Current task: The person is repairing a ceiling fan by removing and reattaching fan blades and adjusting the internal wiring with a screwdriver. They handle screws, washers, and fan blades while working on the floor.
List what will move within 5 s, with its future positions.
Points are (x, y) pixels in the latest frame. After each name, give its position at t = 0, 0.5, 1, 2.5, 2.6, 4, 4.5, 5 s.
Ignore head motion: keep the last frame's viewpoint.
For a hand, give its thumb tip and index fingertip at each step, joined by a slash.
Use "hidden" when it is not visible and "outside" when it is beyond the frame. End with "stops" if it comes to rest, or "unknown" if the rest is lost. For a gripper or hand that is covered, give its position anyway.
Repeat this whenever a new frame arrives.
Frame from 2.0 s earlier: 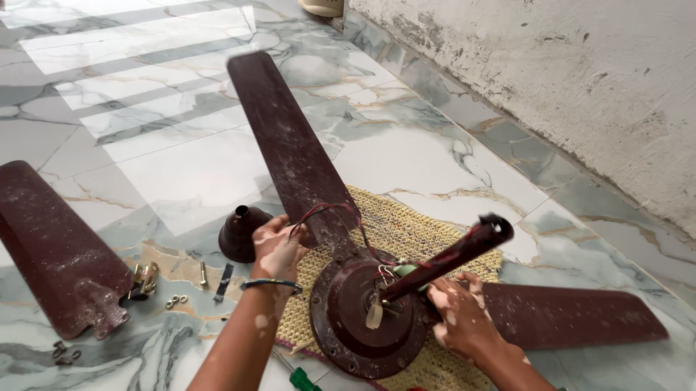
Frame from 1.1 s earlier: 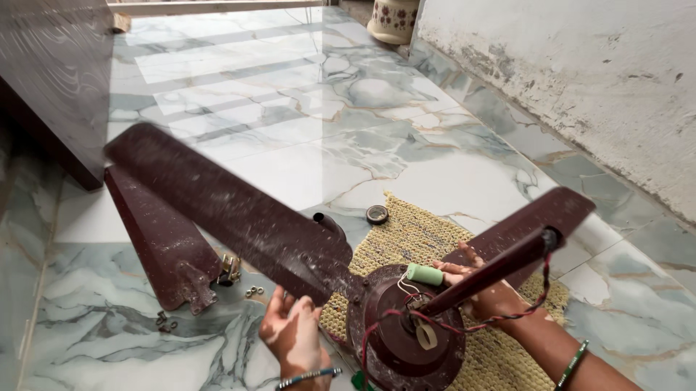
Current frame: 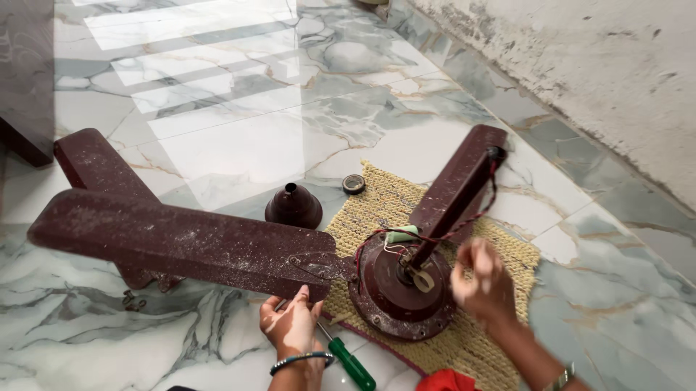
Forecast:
maroon ceiling fan with downrod and blades: (402, 285) (406, 289) (405, 280) (411, 297) stops
green-handled screwdriver: (340, 351) (340, 351) (340, 351) (357, 365) (358, 366) (429, 324) (389, 281) (359, 255)
left hand: (304, 288)/(281, 295) (317, 318)/(297, 330) (325, 337)/(321, 346) (320, 352)/(313, 357) (328, 345)/(306, 356) (327, 332)/(347, 316) (361, 331)/(366, 320) (343, 304)/(348, 298)
right hand: (464, 269)/(466, 264) (423, 382)/(439, 340) (437, 384)/(431, 359) outside/(376, 370) outside/(384, 380) (479, 322)/(482, 292) (450, 265)/(478, 227) (501, 165)/(506, 157)

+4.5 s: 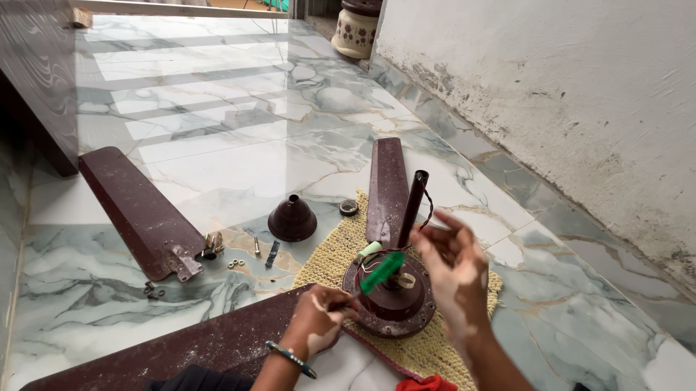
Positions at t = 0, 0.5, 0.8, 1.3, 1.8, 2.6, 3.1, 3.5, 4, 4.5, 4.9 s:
green-handled screwdriver: (371, 282) (346, 261) (342, 259) (330, 254) (339, 249) (341, 249) (341, 250) (346, 252) (365, 256) (364, 263) (365, 264)
left hand: (352, 311)/(355, 305) (338, 290)/(341, 286) (332, 287)/(337, 284) (319, 286)/(324, 281) (331, 279)/(334, 273) (332, 277)/(333, 272) (332, 277)/(332, 271) (338, 278)/(342, 272) (321, 352)/(295, 285) (303, 363)/(304, 282) (290, 332)/(300, 278)
right hand: (418, 242)/(435, 219) (450, 181)/(454, 177) (442, 225)/(425, 246) (440, 267)/(428, 282) (435, 204)/(439, 198) (429, 201)/(423, 181) (393, 251)/(389, 246) (344, 237)/(355, 234) (362, 241)/(371, 230) (358, 247)/(371, 238) (355, 247)/(374, 243)

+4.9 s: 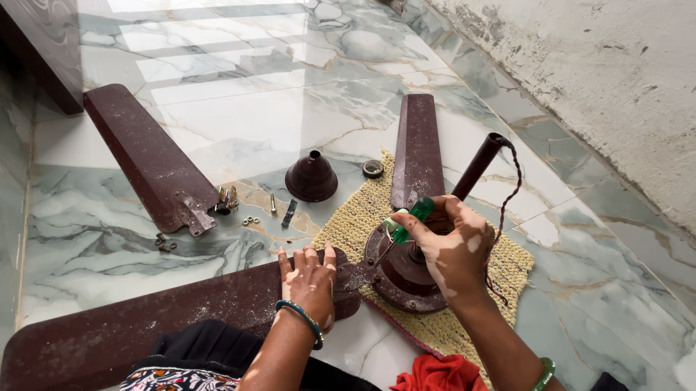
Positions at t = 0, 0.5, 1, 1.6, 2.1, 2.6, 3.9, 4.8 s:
maroon ceiling fan with downrod and blades: (411, 268) (417, 267) (430, 276) (428, 276) (429, 277) (425, 276) (440, 280) (440, 280)
green-handled screwdriver: (400, 234) (409, 229) (449, 235) (450, 247) (450, 244) (447, 245) (437, 240) (431, 241)
left hand: (313, 296)/(325, 241) (325, 326)/(335, 236) (359, 336)/(355, 290) (402, 338)/(392, 290) (379, 350)/(388, 337) (416, 345)/(408, 303) (418, 256)/(427, 231) (409, 255)/(418, 236)
right hand: (399, 215)/(419, 212) (408, 210)/(430, 206) (454, 210)/(476, 211) (459, 222)/(478, 220) (459, 221)/(474, 218) (454, 225)/(472, 195) (440, 213)/(457, 194) (444, 226)/(443, 190)

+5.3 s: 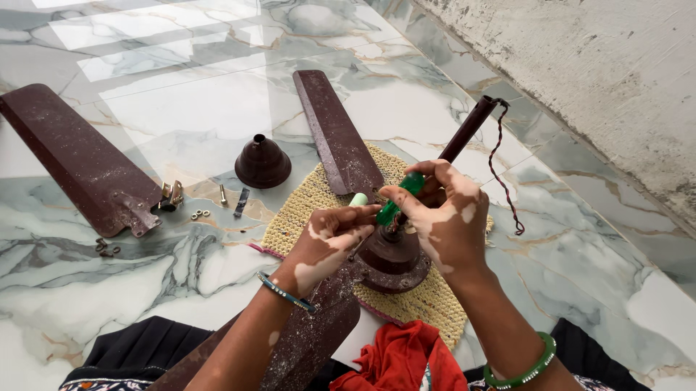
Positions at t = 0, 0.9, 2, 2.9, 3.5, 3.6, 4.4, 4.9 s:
left hand: (370, 231)/(380, 214) (372, 230)/(384, 216) (376, 233)/(380, 226) (383, 233)/(389, 225) (379, 233)/(385, 223) (377, 231)/(384, 224) (372, 233)/(377, 225) (373, 234)/(376, 231)
right hand: (387, 191)/(408, 177) (391, 184)/(417, 177) (394, 186)/(410, 165) (410, 183)/(424, 169) (400, 186)/(418, 169) (399, 185)/(413, 166) (392, 185)/(400, 170) (387, 189)/(392, 168)

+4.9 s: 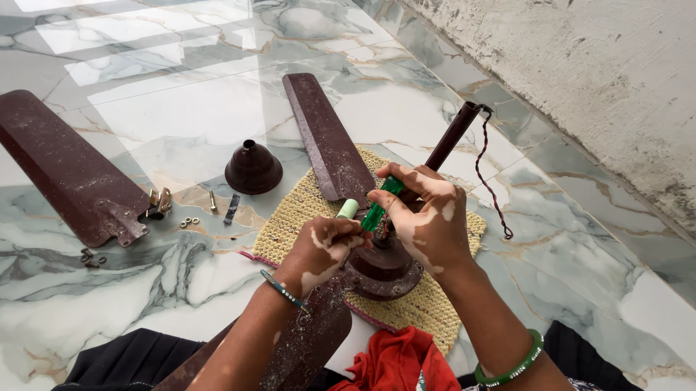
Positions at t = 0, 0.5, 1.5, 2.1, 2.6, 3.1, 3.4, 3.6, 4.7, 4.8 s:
left hand: (362, 239)/(366, 236) (357, 240)/(362, 230) (364, 242)/(366, 232) (366, 242)/(366, 232) (365, 238)/(365, 228) (366, 242)/(364, 230) (310, 273)/(296, 236) (293, 255)/(291, 234) (278, 239)/(294, 238) (278, 238)/(294, 238)
right hand: (374, 195)/(380, 174) (374, 196)/(375, 177) (372, 194)/(382, 174) (376, 195)/(395, 176) (383, 192)/(386, 172) (383, 187)/(396, 171) (382, 189)/(396, 171) (386, 188)/(402, 169) (381, 189)/(381, 166) (378, 192)/(372, 168)

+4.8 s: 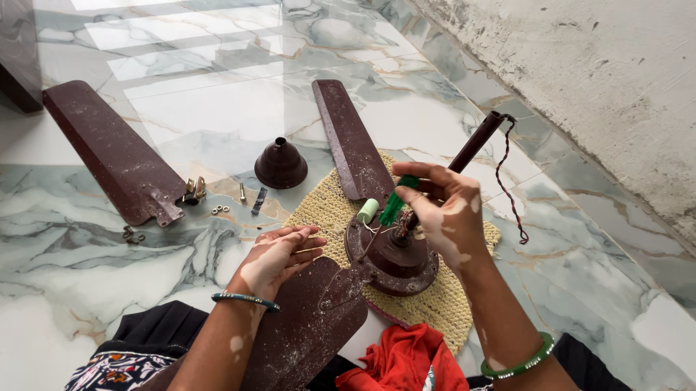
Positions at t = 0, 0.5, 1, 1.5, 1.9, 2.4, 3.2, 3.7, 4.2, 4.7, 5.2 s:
green-handled screwdriver: (388, 215) (403, 215) (402, 215) (386, 217) (408, 217) (408, 213) (402, 216) (400, 216) (408, 214) (402, 215) (399, 217)
right hand: (401, 188)/(397, 166) (410, 189)/(425, 170) (404, 186)/(420, 171) (389, 196)/(385, 166) (408, 190)/(425, 175) (408, 187)/(428, 172) (402, 190)/(420, 173) (406, 194)/(404, 173) (409, 189)/(426, 175) (403, 190)/(407, 174) (404, 196)/(398, 175)

